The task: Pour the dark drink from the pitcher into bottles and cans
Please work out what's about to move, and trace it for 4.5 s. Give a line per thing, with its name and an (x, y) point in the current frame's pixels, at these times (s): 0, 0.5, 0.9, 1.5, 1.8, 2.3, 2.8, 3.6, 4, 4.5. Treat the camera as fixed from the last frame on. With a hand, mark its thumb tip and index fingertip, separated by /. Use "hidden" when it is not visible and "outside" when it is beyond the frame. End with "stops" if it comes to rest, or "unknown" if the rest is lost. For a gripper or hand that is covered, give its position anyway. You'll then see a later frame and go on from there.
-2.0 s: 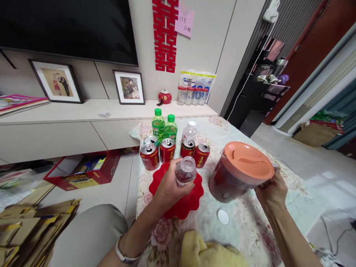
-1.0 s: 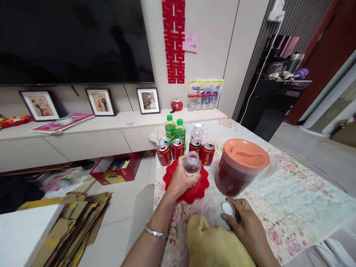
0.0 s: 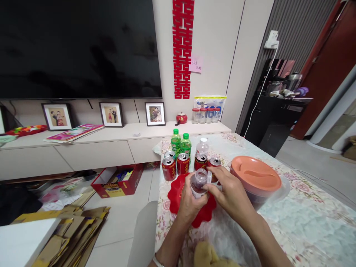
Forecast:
white bottle cap: (209, 177) (200, 173) (199, 173) (200, 174) stops
left hand: (207, 192)/(196, 174) (207, 193)/(196, 174) (209, 193)/(197, 174) (209, 194)/(195, 175) (210, 195)/(198, 175) (211, 191)/(200, 176) (212, 192)/(200, 175) stops
right hand: (208, 183)/(204, 170) (206, 177)/(202, 182) (202, 176)/(194, 175) (202, 177)/(193, 173) (202, 177)/(195, 176) (203, 179)/(198, 178) (205, 182)/(198, 175) (202, 178)/(198, 176) (203, 179)/(199, 177) (205, 176)/(201, 178)

